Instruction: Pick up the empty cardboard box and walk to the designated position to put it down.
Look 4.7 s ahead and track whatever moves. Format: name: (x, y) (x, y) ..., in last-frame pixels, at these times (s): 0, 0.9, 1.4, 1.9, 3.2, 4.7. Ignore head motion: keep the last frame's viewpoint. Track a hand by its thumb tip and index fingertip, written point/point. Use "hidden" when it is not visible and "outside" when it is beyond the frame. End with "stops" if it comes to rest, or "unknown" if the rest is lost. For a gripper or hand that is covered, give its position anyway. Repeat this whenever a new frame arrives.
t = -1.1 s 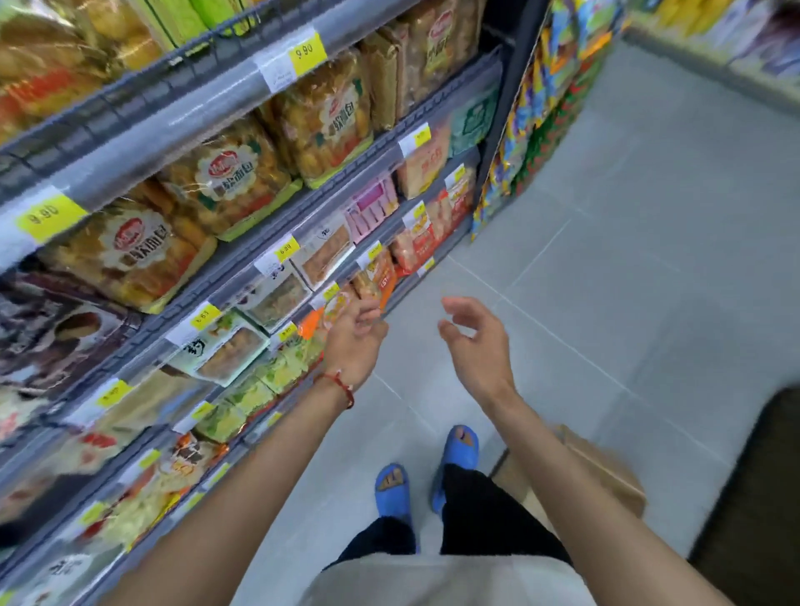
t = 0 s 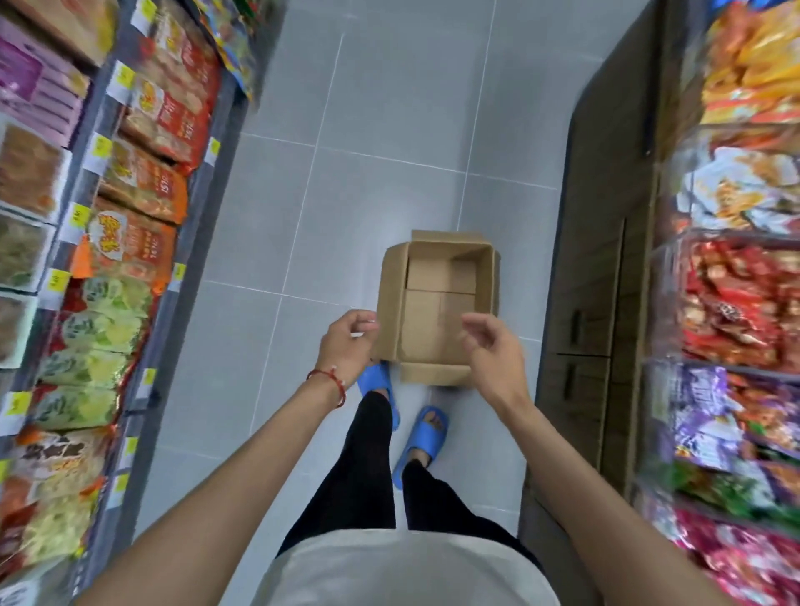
open brown cardboard box: (439, 307) (445, 295) (452, 296) (481, 302) outside outside
left hand: (372, 330)/(377, 319) (410, 313)/(398, 292) (403, 308)/(405, 270) (412, 284)/(437, 228) outside outside
right hand: (466, 336)/(460, 318) (484, 313)/(497, 293) (500, 318)/(510, 288) (546, 342)/(581, 296) outside outside

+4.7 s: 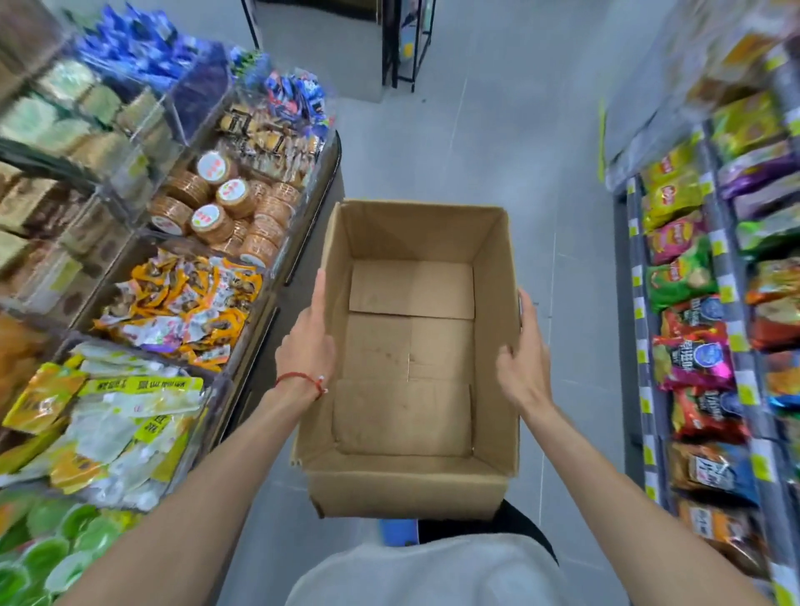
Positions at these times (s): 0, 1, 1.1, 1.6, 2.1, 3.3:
open brown cardboard box: (409, 354) (405, 49) (404, 31) outside outside (299, 130)
left hand: (318, 338)/(313, 267) (347, 40)/outside (347, 24)/outside outside (299, 8)/outside (300, 155)/(277, 145)
right hand: (513, 355)/(523, 290) (472, 60)/(479, 18) (469, 41)/outside outside outside (319, 115)/(306, 107)

